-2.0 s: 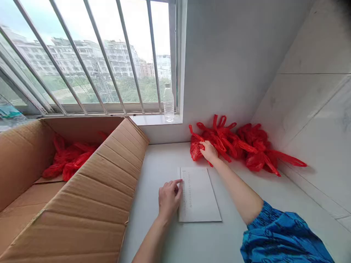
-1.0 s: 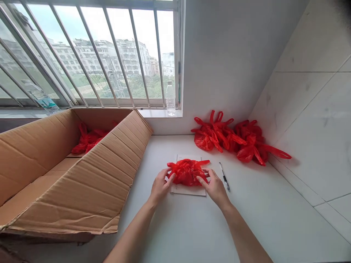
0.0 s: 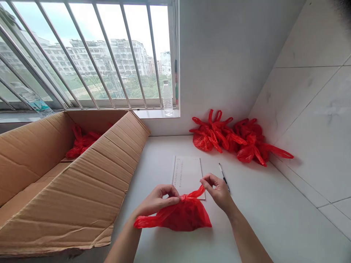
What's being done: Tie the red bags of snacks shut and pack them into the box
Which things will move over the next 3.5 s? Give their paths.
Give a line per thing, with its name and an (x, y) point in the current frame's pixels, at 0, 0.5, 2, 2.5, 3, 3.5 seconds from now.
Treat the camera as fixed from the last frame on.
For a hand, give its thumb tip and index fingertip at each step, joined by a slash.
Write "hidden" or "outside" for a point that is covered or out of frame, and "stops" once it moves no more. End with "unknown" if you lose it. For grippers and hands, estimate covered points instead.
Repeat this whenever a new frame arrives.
red plastic bag of snacks: (182, 215) (183, 215) (188, 204) (181, 215) (190, 218) (195, 209)
left hand: (181, 198)/(180, 202) (174, 198)/(173, 200) (152, 184)/(155, 181) (144, 205)/(146, 211) (181, 260)/(183, 225) (172, 215)/(173, 216)
right hand: (201, 181)/(200, 186) (191, 194)/(187, 184) (221, 189)/(217, 192) (209, 223)/(201, 227) (198, 229)/(185, 201) (197, 223)/(195, 213)

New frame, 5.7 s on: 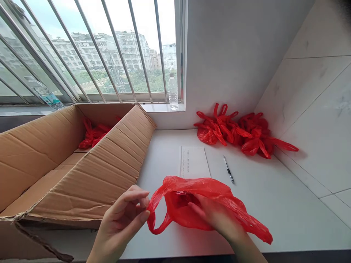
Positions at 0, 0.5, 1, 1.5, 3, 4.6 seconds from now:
red plastic bag of snacks: (196, 202) (198, 205) (202, 209) (193, 200) (188, 205) (193, 203)
left hand: (147, 210)/(149, 197) (142, 206)/(145, 197) (172, 245)/(161, 184) (146, 158)/(152, 169) (186, 176)/(188, 170) unknown

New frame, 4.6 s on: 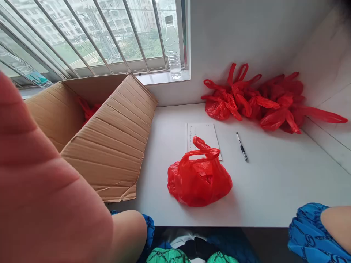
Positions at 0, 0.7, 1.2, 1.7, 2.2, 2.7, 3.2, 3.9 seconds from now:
red plastic bag of snacks: (200, 180) (200, 180) (200, 180) (194, 184) (195, 184) (192, 181) (198, 181) (194, 184)

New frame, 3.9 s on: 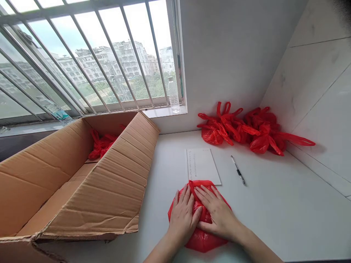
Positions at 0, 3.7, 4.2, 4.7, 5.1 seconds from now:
red plastic bag of snacks: (200, 216) (77, 172) (80, 168) stops
red plastic bag of snacks: (212, 134) (212, 134) (212, 134) (210, 135) (211, 155)
left hand: (199, 207)/(197, 189) (73, 161)/(65, 158) unknown

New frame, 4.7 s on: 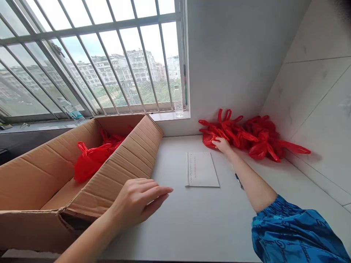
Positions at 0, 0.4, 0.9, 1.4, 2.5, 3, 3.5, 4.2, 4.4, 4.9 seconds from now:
red plastic bag of snacks: (211, 139) (211, 157) (196, 187) (195, 186) (199, 182) (212, 188) (213, 191) (204, 189) (201, 182) (199, 183)
left hand: (163, 192)/(172, 190) (174, 193)/(180, 193) (186, 179)/(190, 173) (182, 169)/(183, 171) (184, 175)/(179, 160) (196, 189)/(197, 182) (207, 211)/(193, 208) (206, 216)/(192, 208) (199, 193)/(186, 193) (186, 179)/(190, 176)
right hand: (210, 140)/(213, 138) (220, 141)/(215, 138) (205, 171)/(207, 176) (212, 172)/(208, 173) (219, 173)/(222, 157) (230, 163)/(230, 167) (232, 166)/(231, 168) (208, 199)/(200, 188) (201, 193)/(195, 179) (197, 182)/(195, 181)

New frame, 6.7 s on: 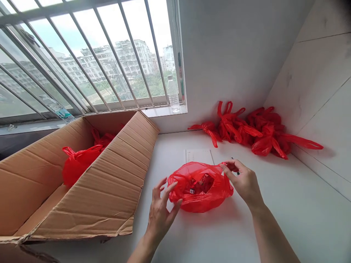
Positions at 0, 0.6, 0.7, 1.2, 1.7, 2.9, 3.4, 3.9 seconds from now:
red plastic bag of snacks: (200, 188) (195, 198) (194, 198) (186, 183) (187, 170) (192, 177) stops
left hand: (178, 200)/(176, 184) (159, 152)/(173, 151) (157, 144)/(170, 146) (155, 155)/(164, 155) (155, 140)/(160, 133) (188, 154)/(190, 150) (188, 157)/(193, 153) (185, 155)/(188, 148)
right hand: (223, 166)/(224, 165) (250, 153)/(242, 165) (241, 147)/(238, 159) (205, 142)/(205, 136) (219, 138)/(218, 137) (193, 150)/(187, 147) (191, 163)/(188, 157) (203, 160)/(198, 155)

